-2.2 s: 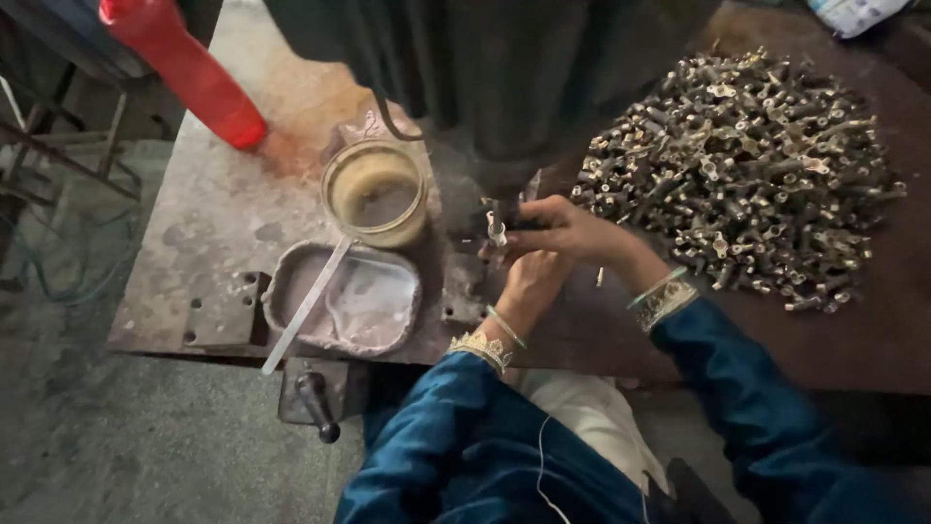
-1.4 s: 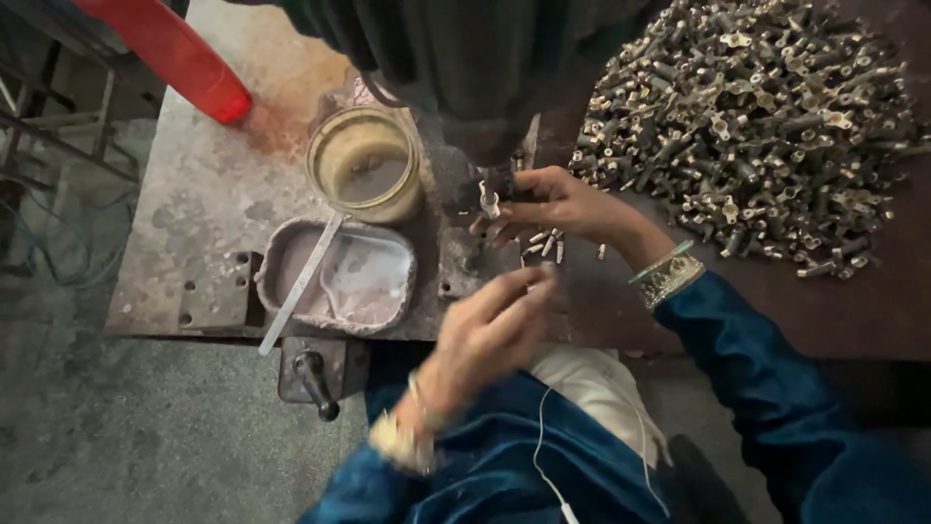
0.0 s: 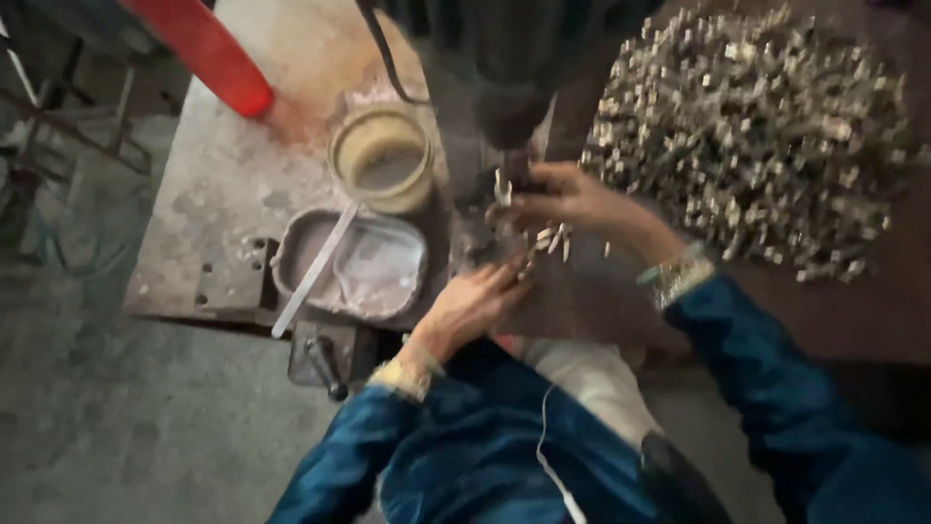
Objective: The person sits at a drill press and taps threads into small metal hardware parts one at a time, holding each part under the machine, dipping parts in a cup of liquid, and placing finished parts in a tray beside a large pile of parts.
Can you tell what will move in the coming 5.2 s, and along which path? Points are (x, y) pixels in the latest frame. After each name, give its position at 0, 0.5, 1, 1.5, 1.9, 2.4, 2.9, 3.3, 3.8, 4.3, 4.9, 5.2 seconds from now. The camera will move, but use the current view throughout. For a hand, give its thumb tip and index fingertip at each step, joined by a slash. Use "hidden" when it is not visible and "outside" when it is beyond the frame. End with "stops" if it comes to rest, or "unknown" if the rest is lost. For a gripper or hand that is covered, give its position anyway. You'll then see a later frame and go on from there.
flanged metal fitting with dark grip: (502, 188) (497, 191) (498, 191) (501, 191) (511, 201) (507, 206) (505, 207) (508, 208) (511, 207) (510, 202) (510, 232) (510, 245)
small dark metal fitting: (521, 265) (527, 279) (498, 256) (476, 269) (476, 269) (476, 269) (476, 269) (464, 281) (466, 281) (462, 221) (501, 187) (467, 238)
small brass pin: hidden hidden hidden (546, 240) (482, 264) (400, 295) (480, 304) (493, 275) (493, 275) (493, 275) hidden hidden
left hand: (510, 311)/(536, 281) (511, 277)/(531, 261) (492, 291)/(509, 253) (551, 277)/(553, 255) (379, 291)/(386, 284) (388, 295)/(385, 282) (478, 324)/(473, 312) (469, 283)/(461, 266) (465, 289)/(460, 263) (449, 244)/(408, 189) (481, 233)/(475, 194) (477, 270)/(476, 253)
right hand: (514, 206)/(495, 195) (510, 203)/(488, 195) (512, 204)/(488, 190) (513, 206)/(495, 194) (513, 217)/(504, 203) (512, 221)/(502, 207) (509, 221)/(497, 213) (511, 222)/(500, 212) (514, 225)/(502, 213) (517, 232)/(500, 219) (525, 226)/(515, 209) (518, 262)/(513, 242)

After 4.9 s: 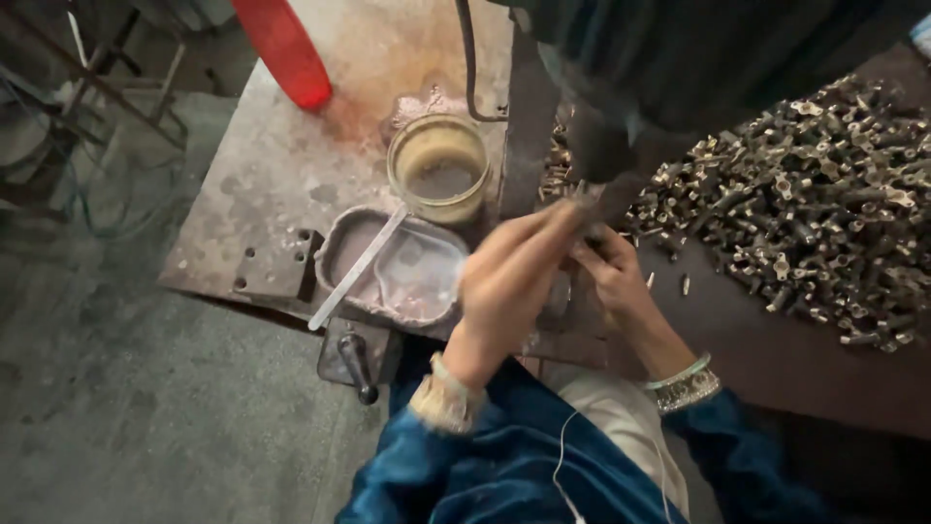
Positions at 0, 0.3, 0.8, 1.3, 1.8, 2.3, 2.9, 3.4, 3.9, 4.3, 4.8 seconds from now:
flanged metal fitting with dark grip: (559, 248) (556, 261) (536, 281) (539, 274) (552, 253) (554, 242) (565, 228) (559, 223) (558, 217) (550, 216) (554, 223)
small dark metal fitting: (580, 202) (515, 249) (445, 169) (432, 182) stops
left hand: (558, 244)/(566, 206) (524, 281)/(525, 265) (460, 195)/(447, 163) (543, 283)/(518, 241) (560, 250)/(542, 236) (562, 247)/(546, 221) (557, 252)/(534, 215) (554, 244)/(531, 209) (545, 243)/(527, 207) (648, 272)/(666, 248) (604, 346)/(615, 327)
right hand: (576, 244)/(567, 227) (562, 279)/(558, 259) (567, 310)/(534, 294) (557, 288)/(541, 269) (564, 266)/(556, 247) (563, 270)/(557, 251) (569, 248)/(561, 230) (561, 242)/(555, 221) (556, 237)/(548, 216) (551, 235)/(542, 227) (570, 234)/(551, 219)

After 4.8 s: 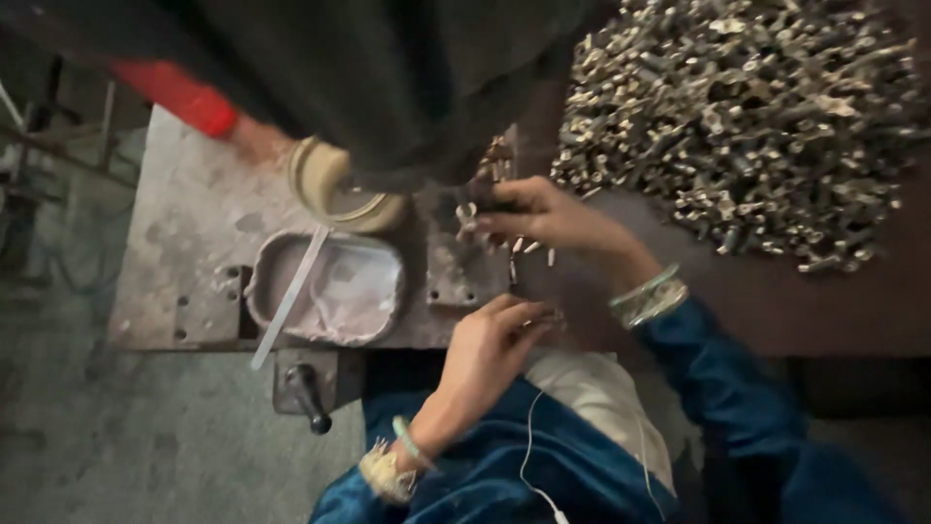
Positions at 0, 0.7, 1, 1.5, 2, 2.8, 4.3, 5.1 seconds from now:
flanged metal fitting with dark grip: (468, 217) (460, 216) (469, 208) (477, 216) (479, 220) (483, 217) (500, 243) (500, 261)
small dark metal fitting: (544, 317) (480, 256) (463, 279) (463, 279) (463, 279) (462, 287) (455, 262) (360, 195)
small brass pin: hidden hidden hidden (361, 309) (390, 311) hidden hidden hidden
left hand: (541, 337)/(550, 314) (506, 289)/(513, 263) (581, 291)/(595, 265) (357, 324)/(362, 311) (375, 321)/(377, 308) (467, 306)/(460, 289) (445, 304)/(451, 258) (444, 274)/(438, 252)
right hand: (486, 226)/(466, 212) (480, 230)/(459, 219) (482, 223)/(464, 210) (484, 233)/(475, 218) (485, 233)/(473, 223) (487, 236)/(475, 224) (505, 259)/(496, 254) (510, 282)/(507, 259)

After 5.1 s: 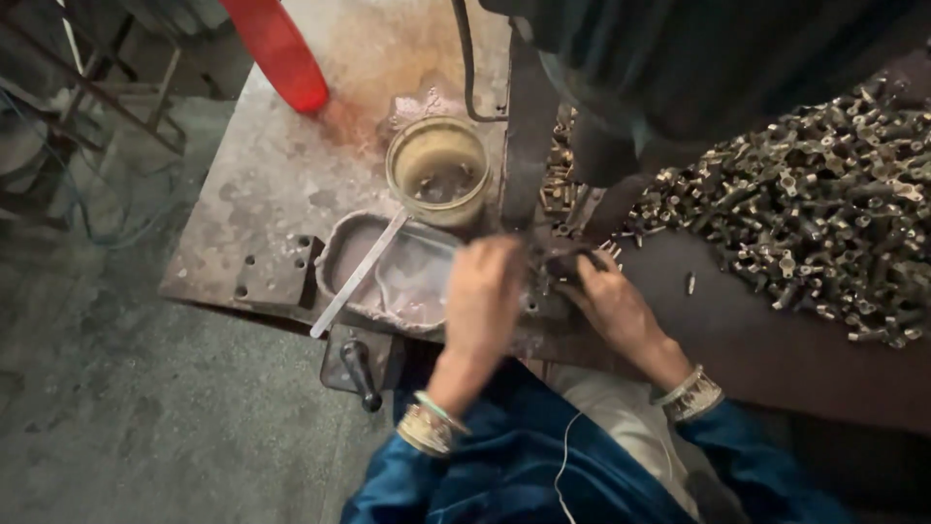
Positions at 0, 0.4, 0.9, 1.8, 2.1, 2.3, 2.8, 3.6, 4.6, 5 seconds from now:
flanged metal fitting with dark grip: (560, 266) (566, 224) (557, 221) (551, 213) (545, 214) (538, 216) (537, 214) (538, 214) (553, 214) (555, 215)
small dark metal fitting: hidden hidden hidden hidden hidden hidden hidden (613, 338) (597, 284) (530, 270)
left hand: (519, 265)/(517, 243) (566, 246)/(560, 213) (526, 283)/(543, 242) (740, 271)/(763, 234) (686, 256)/(697, 236) (801, 308)/(832, 267) (660, 301)/(667, 261) (607, 334)/(598, 317) (565, 321)/(602, 292) (529, 302)/(527, 280)
right hand: (566, 287)/(569, 265) (572, 246)/(566, 222) (559, 241)/(550, 227) (547, 235)/(536, 216) (547, 233)/(542, 213) (541, 234)/(537, 214) (544, 232)/(538, 216) (544, 231)/(528, 220) (561, 229)/(537, 214) (565, 228)/(540, 216)

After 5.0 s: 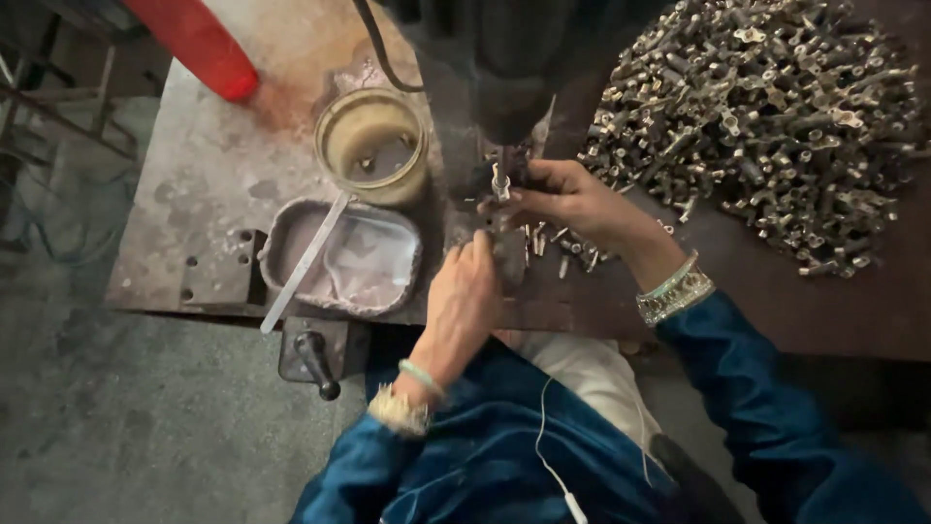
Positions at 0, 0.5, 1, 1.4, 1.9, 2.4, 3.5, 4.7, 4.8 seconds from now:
flanged metal fitting with dark grip: (502, 180) (507, 185) (512, 193) (511, 197) (518, 186) (516, 192) (530, 189) (521, 235) (520, 239)
round yellowish cup: (372, 147) (372, 147) (372, 147) (372, 147) (372, 147) (372, 147) (372, 147) (385, 116) (388, 111)
small dark metal fitting: (487, 240) (480, 262) (480, 262) (480, 262) (480, 262) (479, 248) (479, 183) hidden hidden
small brass pin: hidden (540, 249) (464, 271) (399, 290) (482, 280) (502, 258) hidden hidden hidden
left hand: (491, 273)/(486, 250) (564, 286)/(566, 272) (383, 292)/(390, 280) (385, 291)/(386, 276) (479, 298)/(474, 286) (475, 262)/(473, 238) (463, 219)/(424, 202) (407, 163)/(413, 149) (414, 148)/(417, 135)
right hand: (513, 193)/(488, 183) (519, 198)/(498, 186) (517, 204)/(505, 194) (516, 213)/(503, 201) (521, 205)/(508, 193) (517, 207)/(507, 193) (528, 217)/(517, 200) (524, 253)/(531, 225) (524, 252)/(530, 225)

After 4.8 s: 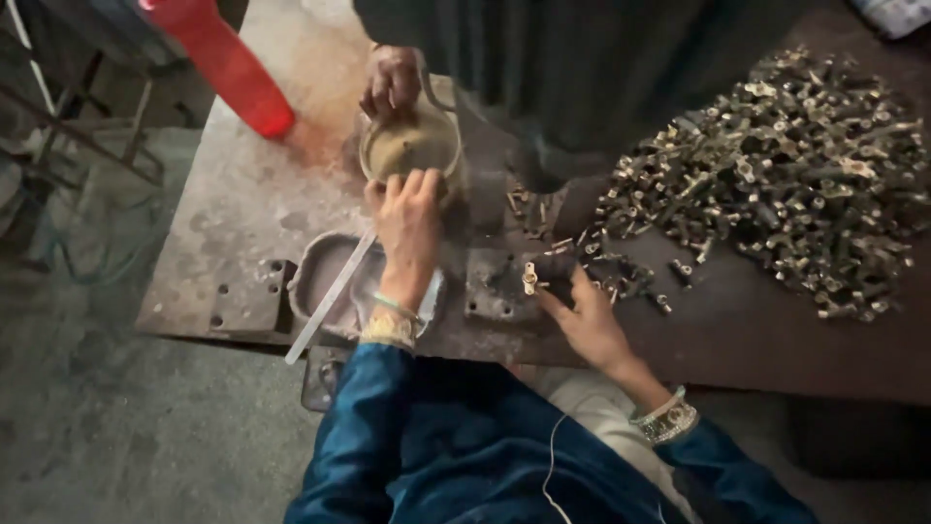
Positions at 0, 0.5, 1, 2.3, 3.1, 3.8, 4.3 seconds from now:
flanged metal fitting with dark grip: (535, 275) (530, 250) (540, 218) (527, 209) (523, 225) stops
small dark metal fitting: hidden hidden hidden (520, 267) (491, 280) stops
small brass pin: hidden hidden hidden hidden (553, 276) (419, 320) (481, 322)
left hand: (435, 187)/(438, 175) (426, 135)/(414, 106) (520, 345)/(521, 313) (531, 321)/(549, 287) (560, 330)/(566, 300) (404, 328)/(416, 316) (476, 336)/(469, 326)
right hand: (540, 289)/(544, 262) (530, 264)/(525, 248) (532, 237)/(526, 224) (533, 236)/(514, 220) (532, 239)/(515, 226) (529, 244)/(517, 230) (528, 248)/(516, 236)

